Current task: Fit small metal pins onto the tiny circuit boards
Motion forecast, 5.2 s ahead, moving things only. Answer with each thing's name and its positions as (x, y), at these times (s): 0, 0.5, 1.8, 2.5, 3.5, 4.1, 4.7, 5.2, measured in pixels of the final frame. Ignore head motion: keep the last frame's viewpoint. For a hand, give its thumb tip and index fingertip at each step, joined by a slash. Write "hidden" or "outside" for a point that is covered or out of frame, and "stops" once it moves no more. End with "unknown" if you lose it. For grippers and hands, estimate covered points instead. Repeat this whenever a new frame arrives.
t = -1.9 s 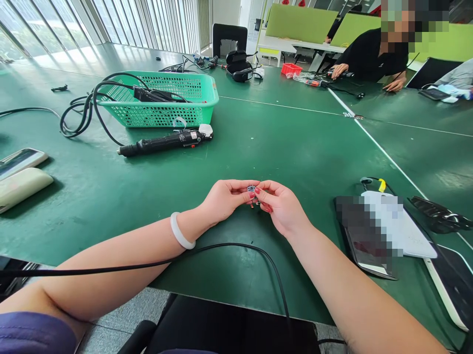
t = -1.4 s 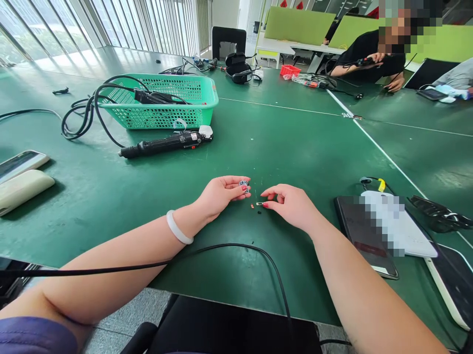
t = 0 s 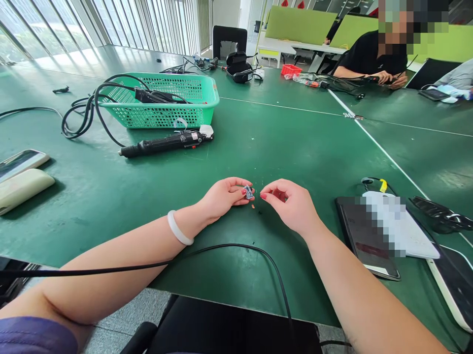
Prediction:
tiny circuit board: (249, 193) (253, 199) (222, 123) (222, 150) (253, 154) (247, 182) (247, 185) (252, 192)
left hand: (249, 191)/(251, 187) (258, 197)/(255, 195) (220, 120)/(219, 112) (220, 151)/(222, 144) (249, 156)/(254, 149) (243, 182)/(248, 176) (246, 184)/(250, 179) (257, 196)/(255, 189)
right hand: (263, 193)/(261, 197) (259, 194)/(256, 199) (141, 325)/(142, 270) unknown

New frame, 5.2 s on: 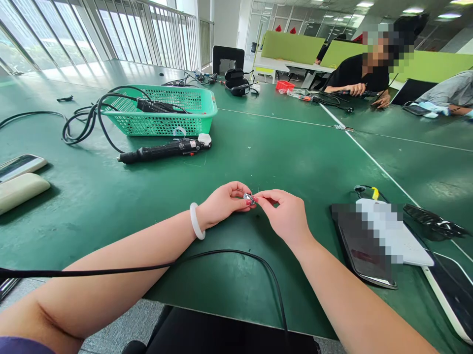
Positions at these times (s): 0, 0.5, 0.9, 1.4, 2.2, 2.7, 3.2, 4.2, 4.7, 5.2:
small black piece: (257, 217) (257, 217) (257, 217) (257, 217) (257, 197) hidden hidden hidden hidden hidden
left hand: (253, 202)/(251, 195) (254, 201)/(251, 191) (250, 197)/(251, 190) (250, 198)/(248, 191) (253, 202)/(249, 194) (255, 202)/(249, 194) (254, 197)/(251, 192) (254, 202)/(252, 193) (247, 190)/(253, 189) (245, 192)/(256, 184)
right hand: (259, 197)/(253, 200) (255, 196)/(248, 198) (267, 200)/(262, 198) (263, 207)/(261, 208) (259, 195)/(255, 197) (253, 199)/(252, 198) (268, 206)/(265, 198) (259, 201)/(253, 202) (259, 201)/(255, 200) (259, 201)/(261, 202)

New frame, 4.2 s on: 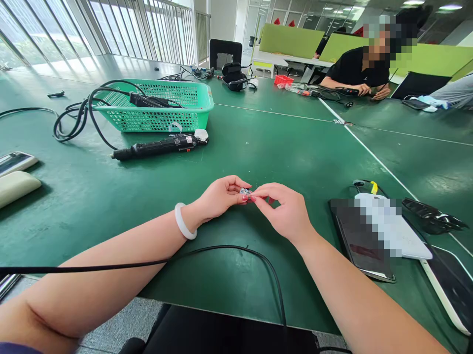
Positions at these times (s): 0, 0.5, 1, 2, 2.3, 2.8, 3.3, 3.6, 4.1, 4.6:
small copper pin: hidden hidden (248, 238) (248, 238) (248, 238) (248, 238) (248, 238) (248, 238) (254, 204) hidden
left hand: (251, 198)/(249, 189) (244, 185)/(250, 185) (242, 187)/(254, 179) (251, 188)/(244, 190) (252, 185)/(241, 189) (252, 187)/(239, 190) (257, 200)/(245, 190) (249, 189)/(242, 181) (248, 194)/(250, 183) (252, 198)/(253, 188)
right hand: (256, 197)/(250, 198) (257, 196)/(252, 196) (257, 196)/(258, 197) (256, 194)/(250, 194) (257, 193)/(250, 191) (253, 192)/(249, 190) (255, 194)/(257, 183) (255, 232)/(252, 227) (257, 205)/(258, 209) (256, 193)/(256, 200)

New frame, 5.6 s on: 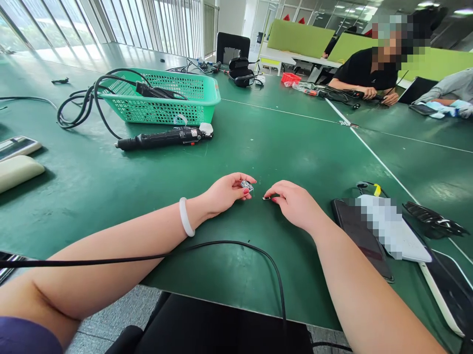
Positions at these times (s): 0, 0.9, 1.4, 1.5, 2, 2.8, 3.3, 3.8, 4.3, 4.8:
left hand: (246, 191)/(254, 184) (251, 194)/(254, 188) (251, 196)/(258, 190) (250, 197)/(258, 190) (253, 194)/(257, 188) (252, 201)/(255, 186) (248, 197)/(253, 178) (248, 197)/(251, 180) (249, 197)/(251, 180) (246, 180)/(250, 179)
right hand: (274, 197)/(264, 199) (265, 192)/(261, 196) (261, 191)/(256, 195) (260, 191)/(256, 196) (262, 189)/(256, 191) (256, 194)/(251, 190) (258, 188)/(254, 182) (256, 189)/(252, 183) (257, 189)/(254, 183) (247, 188)/(247, 189)

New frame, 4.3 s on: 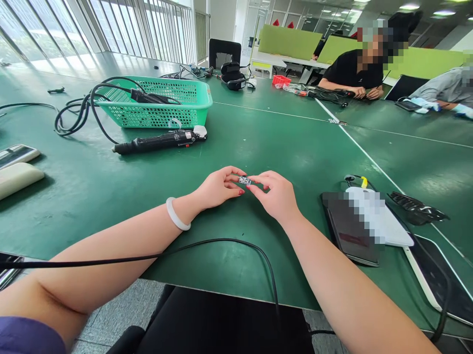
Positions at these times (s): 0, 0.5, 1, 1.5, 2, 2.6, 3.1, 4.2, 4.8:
tiny circuit board: (245, 180) (239, 180) (202, 179) (170, 178) (197, 174) (233, 170) (243, 182) (248, 184) (247, 186)
left hand: (242, 193)/(244, 177) (239, 177)/(243, 176) (179, 171)/(184, 168) (171, 180)/(175, 176) (187, 174)/(190, 173) (232, 167)/(239, 164) (243, 182)/(248, 176) (246, 185)/(255, 175) (250, 186)/(255, 178)
right hand: (250, 185)/(247, 179) (240, 185)/(241, 186) (263, 179)/(259, 173) (264, 180)/(259, 174) (263, 179)/(257, 175) (257, 192)/(252, 186) (254, 181)/(253, 182) (253, 184)/(250, 183) (251, 183)/(250, 185)

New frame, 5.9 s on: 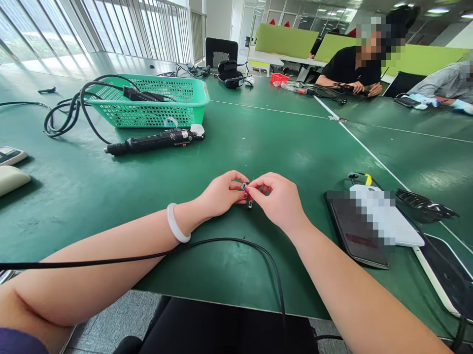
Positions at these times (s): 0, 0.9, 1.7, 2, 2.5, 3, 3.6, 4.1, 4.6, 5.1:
tiny circuit board: (244, 187) (245, 186) (249, 194) (249, 195) (250, 196) (242, 183) (244, 186) (245, 189) (248, 187) (243, 183)
small black piece: (249, 208) (249, 208) (249, 208) (249, 208) (249, 208) (249, 208) (253, 190) (253, 188) (254, 186) hidden
left hand: (250, 193)/(249, 185) (246, 191)/(248, 183) (255, 199)/(261, 193) (255, 199)/(260, 195) (255, 201)/(258, 198) (245, 189)/(244, 180) (250, 194)/(243, 184) (250, 198)/(242, 187) (254, 192)/(252, 185) (243, 185)/(251, 180)
right hand: (253, 188)/(250, 193) (260, 193)/(254, 198) (262, 188)/(252, 198) (261, 188)/(252, 198) (258, 190)/(253, 197) (255, 204)/(249, 203) (257, 189)/(253, 192) (260, 190)/(255, 200) (253, 190)/(258, 189) (259, 196)/(255, 203)

